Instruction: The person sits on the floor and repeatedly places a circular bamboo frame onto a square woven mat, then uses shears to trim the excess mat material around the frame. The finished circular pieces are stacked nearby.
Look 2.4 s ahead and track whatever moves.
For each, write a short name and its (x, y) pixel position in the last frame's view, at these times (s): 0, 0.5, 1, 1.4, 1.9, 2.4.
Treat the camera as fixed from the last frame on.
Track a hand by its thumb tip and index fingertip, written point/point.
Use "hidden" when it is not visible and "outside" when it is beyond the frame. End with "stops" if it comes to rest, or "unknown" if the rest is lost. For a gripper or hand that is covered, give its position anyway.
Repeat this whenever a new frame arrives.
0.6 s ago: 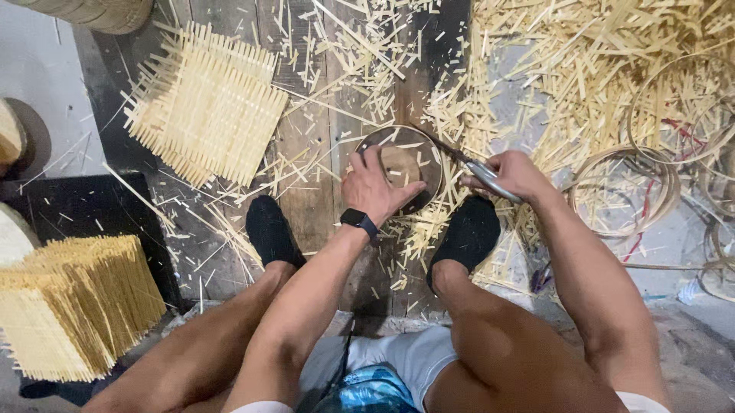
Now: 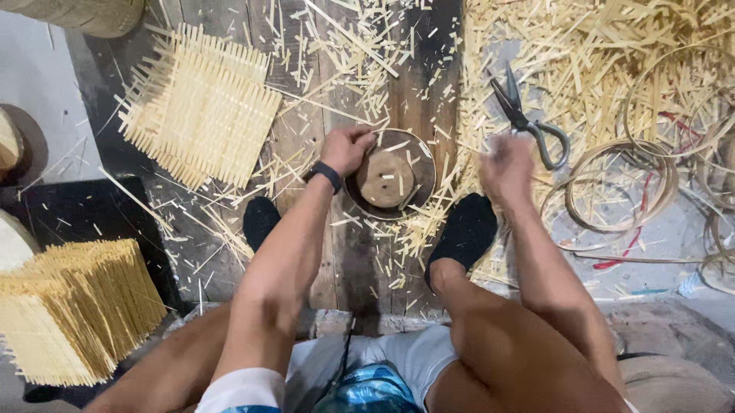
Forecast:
circular bamboo frame with wooden disc: (390, 173) (402, 176) (401, 174) (401, 160) (398, 155) (417, 152)
left hand: (373, 136)/(369, 130) (394, 132)/(392, 126) (361, 169)/(359, 171) (362, 182)/(368, 185) (370, 182)/(372, 181) (382, 157)/(384, 139)
right hand: (478, 157)/(495, 141) (438, 158)/(447, 160) (442, 169)/(447, 171) (439, 181)/(441, 182) (430, 172)/(443, 169) (418, 181)/(437, 149)

